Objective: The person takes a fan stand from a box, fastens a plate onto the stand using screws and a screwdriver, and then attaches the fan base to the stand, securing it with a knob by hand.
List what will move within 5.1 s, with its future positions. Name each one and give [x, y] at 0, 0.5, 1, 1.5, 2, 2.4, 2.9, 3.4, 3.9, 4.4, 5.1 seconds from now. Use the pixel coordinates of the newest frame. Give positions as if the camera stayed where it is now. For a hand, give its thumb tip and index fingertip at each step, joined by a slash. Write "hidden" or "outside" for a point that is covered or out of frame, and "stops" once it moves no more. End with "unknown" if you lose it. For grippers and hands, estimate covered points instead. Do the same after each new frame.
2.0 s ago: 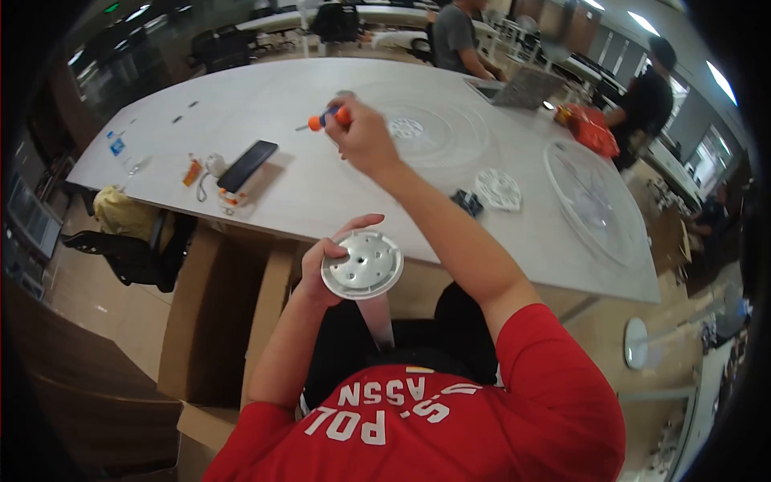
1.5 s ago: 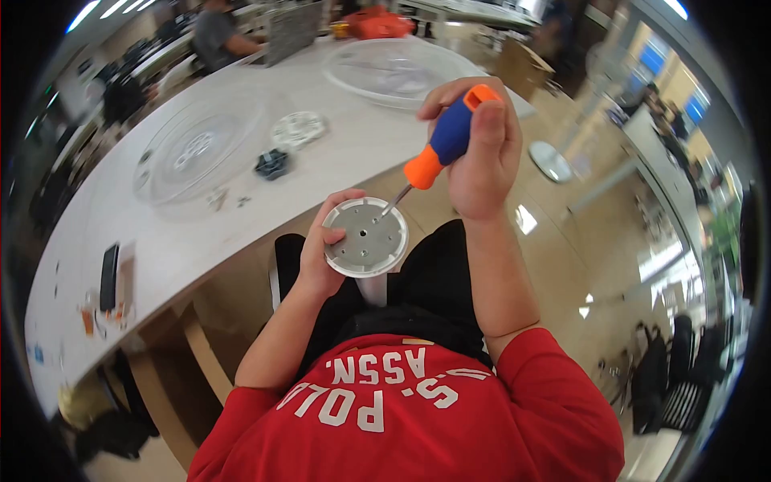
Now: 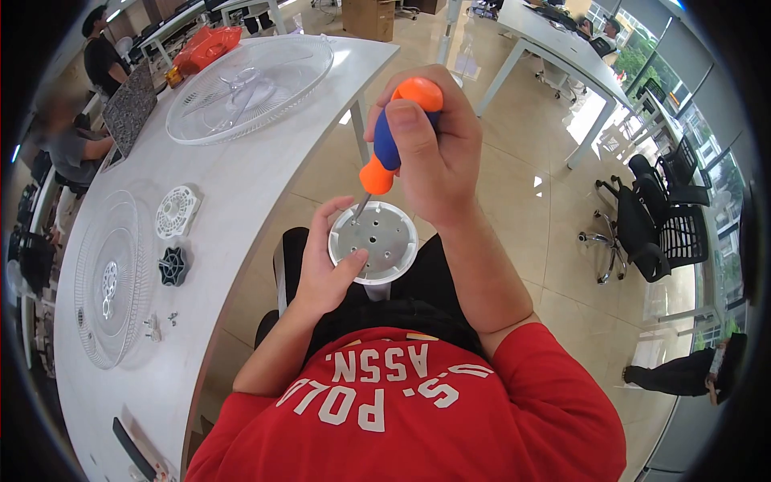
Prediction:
white fan stand with round metal plate: [373, 245] [371, 250] [372, 251] [373, 251] [377, 268] [384, 270] [382, 286] [379, 294] stops
orange and blue screwdriver: [388, 151] [383, 164] [390, 165] [388, 165] [388, 138] [392, 123] [403, 144] [344, 197] [335, 211] [345, 206] [348, 205]
left hand: [365, 252]/[347, 201] [357, 254]/[346, 215] [342, 235]/[347, 222] [343, 229]/[348, 223] [351, 234]/[358, 219] [385, 224]/[389, 208] [371, 253]/[379, 240] [365, 263]/[376, 255] [363, 262]/[369, 255] stops
right hand: [376, 110]/[389, 103] [388, 116]/[390, 115] [404, 114]/[400, 118] [399, 114]/[399, 115] [337, 133]/[367, 113] [357, 111]/[366, 91] [357, 140]/[394, 104] [331, 139]/[348, 94] [349, 168]/[330, 104] [378, 152]/[326, 94] [351, 168]/[340, 103]

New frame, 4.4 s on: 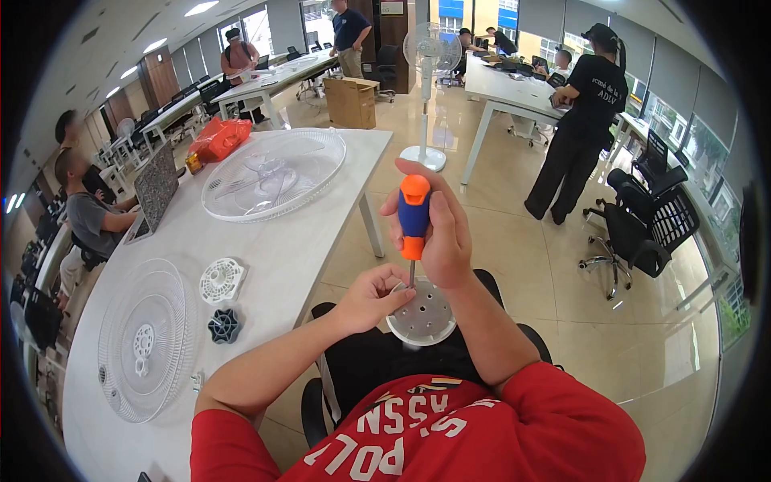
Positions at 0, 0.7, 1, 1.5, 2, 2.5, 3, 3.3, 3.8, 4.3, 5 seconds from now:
orange and blue screwdriver: [413, 228] [413, 228] [415, 227] [424, 226] [418, 236] [421, 234] [423, 235] [423, 232] [420, 229] [416, 226] [430, 227]
right hand: [429, 194]/[395, 167] [416, 205]/[401, 173] [403, 221]/[414, 169] [391, 224]/[404, 178] [414, 214]/[415, 180] [420, 212]/[407, 178] [420, 217]/[414, 185] [402, 233]/[423, 187] [409, 222]/[421, 173] [398, 227]/[413, 181] [417, 223]/[416, 182]

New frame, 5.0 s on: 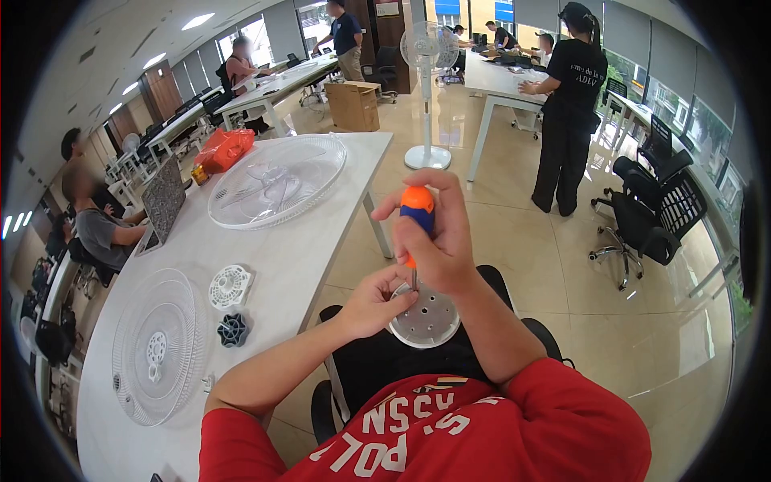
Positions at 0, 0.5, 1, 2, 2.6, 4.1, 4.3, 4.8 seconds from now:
orange and blue screwdriver: [416, 224] [414, 235] [414, 237] [422, 226] [424, 227] [419, 231] [412, 238] [408, 238]
right hand: [402, 220]/[400, 181] [387, 233]/[397, 184] [404, 214]/[402, 178] [392, 223]/[414, 181] [394, 226]/[412, 181] [408, 222]/[410, 177] [421, 210]/[393, 185] [395, 224]/[393, 188]

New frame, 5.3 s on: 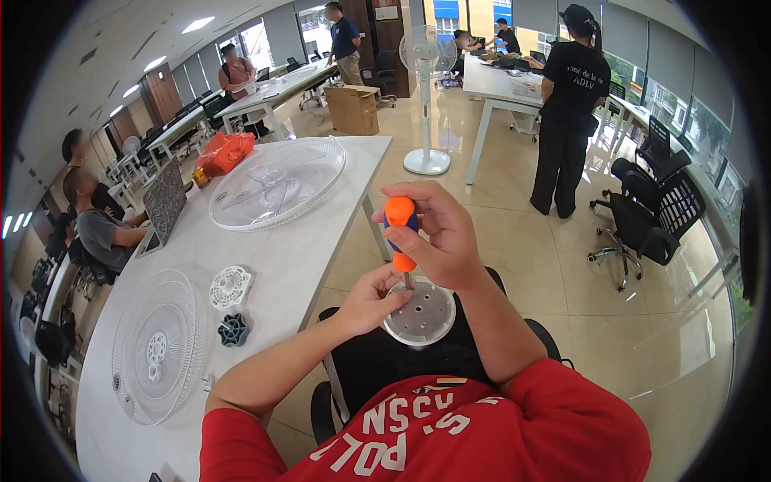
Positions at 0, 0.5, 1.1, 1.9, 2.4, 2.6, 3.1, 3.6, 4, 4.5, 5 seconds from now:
white fan stand with round metal plate: [422, 315] [421, 315] [419, 316] [419, 319] [416, 320] [413, 317] [372, 329] [312, 416] [301, 418] [308, 418] [314, 418]
orange and blue screwdriver: [401, 239] [402, 239] [406, 231] [406, 240] [398, 230] [391, 237] [336, 266] [232, 322] [224, 362] [228, 399] [236, 413]
left hand: [409, 295]/[411, 287] [409, 296]/[412, 287] [402, 295]/[411, 284] [401, 294]/[412, 284] [399, 292]/[413, 281] [396, 289]/[406, 279] [347, 310]/[358, 302] [279, 421]/[274, 400] [272, 432]/[263, 414] [277, 432]/[267, 415] [279, 432]/[268, 416]
right hand: [385, 234]/[386, 190] [383, 236]/[387, 192] [372, 222]/[397, 193] [377, 224]/[397, 204] [366, 227]/[378, 224] [358, 244]/[368, 234] [315, 296]/[315, 280] [214, 298]/[212, 308] [193, 322]/[201, 347] [195, 383]/[206, 396] [200, 411]/[213, 418]

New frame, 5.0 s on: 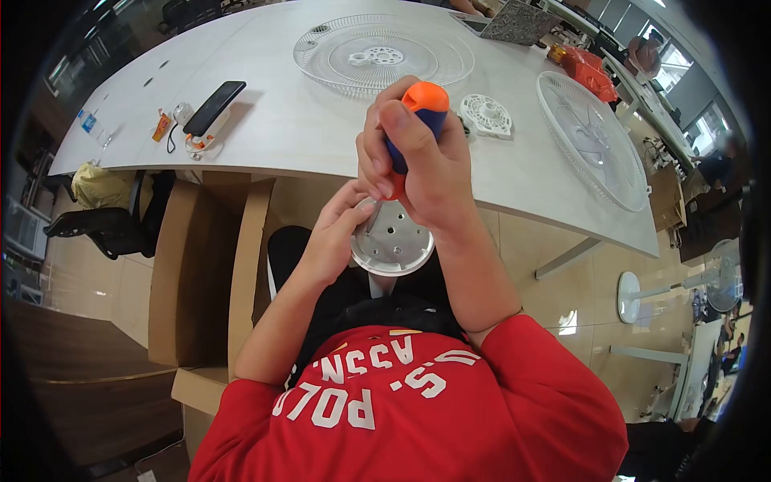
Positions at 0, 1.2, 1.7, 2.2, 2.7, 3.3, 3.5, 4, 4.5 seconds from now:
white fan stand with round metal plate: [393, 240] [392, 253] [394, 255] [396, 258] [415, 269] [511, 317] [528, 353] [519, 347] [515, 360]
orange and blue screwdriver: [402, 149] [444, 180] [440, 187] [425, 193] [452, 203] [629, 339] [628, 373] [620, 377] [597, 316]
left hand: [365, 203]/[379, 187] [376, 273]/[382, 236] [396, 301]/[387, 247] [387, 274]/[381, 250] [401, 276]/[388, 268] [494, 313]/[493, 301] [514, 347]/[517, 335] [512, 331]/[519, 319] [509, 344]/[531, 344]
right hand: [390, 100]/[379, 120] [483, 108]/[430, 135] [460, 125]/[429, 144] [436, 139]/[406, 152] [474, 147]/[423, 97] [639, 317]/[660, 268] [665, 369]/[673, 308] [630, 348]/[660, 334] [579, 283]/[630, 266]

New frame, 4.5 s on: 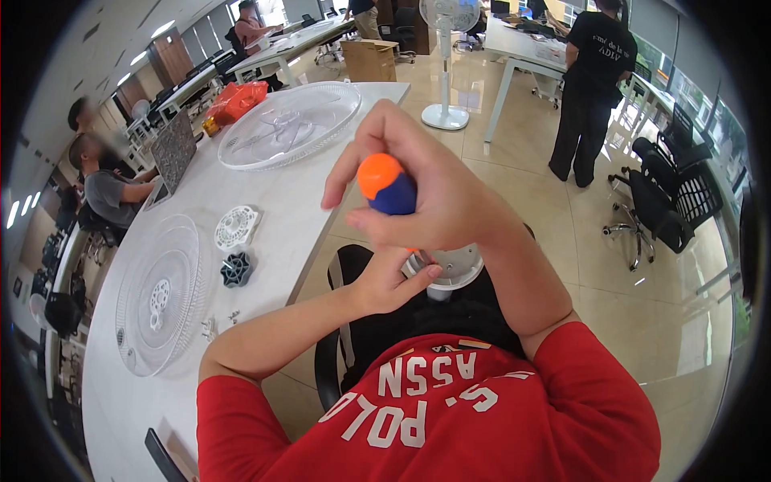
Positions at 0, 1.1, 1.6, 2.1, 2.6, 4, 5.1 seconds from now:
orange and blue screwdriver: [393, 199] [451, 192] [443, 190] [450, 192] [438, 196] [445, 183] [429, 196]
left hand: [431, 270]/[437, 247] [431, 262]/[421, 255] [430, 267]/[419, 260] [428, 266]/[418, 259] [438, 292]/[418, 263] [440, 280]/[421, 257] [437, 277]/[416, 258]
right hand: [358, 216]/[352, 158] [427, 180]/[440, 103] [413, 183]/[434, 108] [405, 183]/[427, 118] [433, 192]/[421, 124] [390, 194]/[404, 173] [422, 144]/[422, 131]

